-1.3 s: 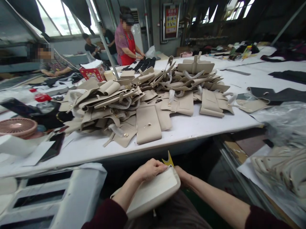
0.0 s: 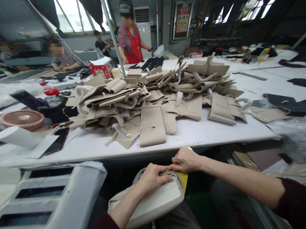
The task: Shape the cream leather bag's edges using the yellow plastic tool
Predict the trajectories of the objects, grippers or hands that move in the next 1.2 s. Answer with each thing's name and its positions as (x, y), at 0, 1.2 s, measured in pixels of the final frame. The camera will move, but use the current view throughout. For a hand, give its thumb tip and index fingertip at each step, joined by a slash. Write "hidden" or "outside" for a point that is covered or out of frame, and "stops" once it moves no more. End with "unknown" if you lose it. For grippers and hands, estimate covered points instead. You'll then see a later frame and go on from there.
yellow plastic tool: (182, 179) (189, 200)
left hand: (173, 178)/(174, 173) (172, 179)/(172, 181)
right hand: (169, 167)/(178, 165) (180, 178)/(191, 195)

